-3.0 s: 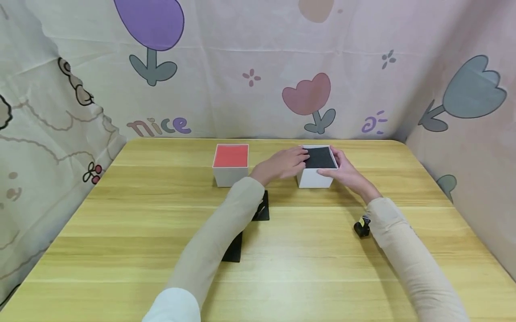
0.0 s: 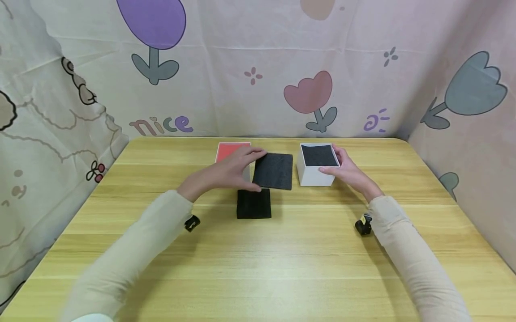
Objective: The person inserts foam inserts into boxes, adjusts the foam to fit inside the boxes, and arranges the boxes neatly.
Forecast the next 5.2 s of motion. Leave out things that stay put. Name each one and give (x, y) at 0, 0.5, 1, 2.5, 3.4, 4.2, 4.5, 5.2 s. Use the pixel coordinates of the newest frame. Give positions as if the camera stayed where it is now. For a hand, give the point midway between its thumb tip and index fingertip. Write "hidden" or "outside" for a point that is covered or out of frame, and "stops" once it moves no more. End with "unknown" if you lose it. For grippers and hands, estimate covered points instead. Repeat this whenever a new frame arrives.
black square foam insert: (273, 171) (290, 151) (310, 149) (322, 155) (318, 152) (319, 152) (320, 153) (322, 156)
left hand: (257, 172) (277, 151) (299, 152) (308, 154) (337, 175) (334, 171) (327, 165) (311, 156)

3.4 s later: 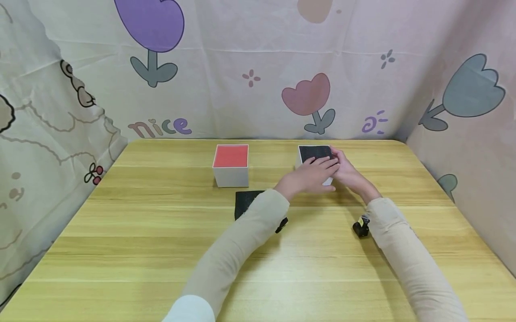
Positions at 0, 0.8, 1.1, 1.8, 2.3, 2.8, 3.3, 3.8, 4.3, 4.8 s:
black square foam insert: (244, 202) (244, 202) (244, 202) (244, 202) (244, 202) (244, 202) (244, 202) (248, 207) (246, 212) (255, 207)
left hand: (335, 176) (332, 172) (325, 167) (309, 158) (309, 158) (295, 166) (262, 193) (238, 206) (239, 210) (246, 204)

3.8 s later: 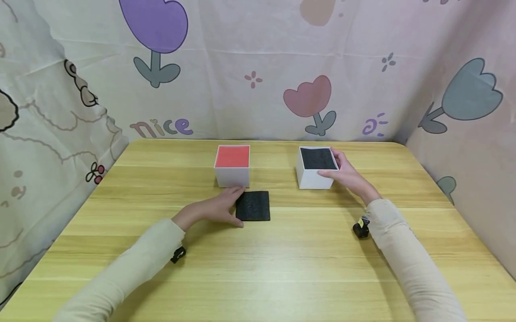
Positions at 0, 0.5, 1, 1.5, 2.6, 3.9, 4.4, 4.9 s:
black square foam insert: (253, 206) (252, 209) (261, 203) (285, 177) (318, 156) (324, 157) (325, 157) (323, 153)
left hand: (240, 206) (240, 210) (248, 204) (269, 179) (303, 158) (309, 158) (313, 161) (335, 174)

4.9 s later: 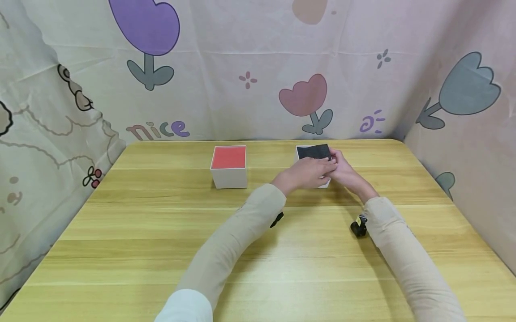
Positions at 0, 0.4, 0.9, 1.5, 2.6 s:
left hand: (331, 173) (326, 175) (329, 165) (329, 160) (307, 157)

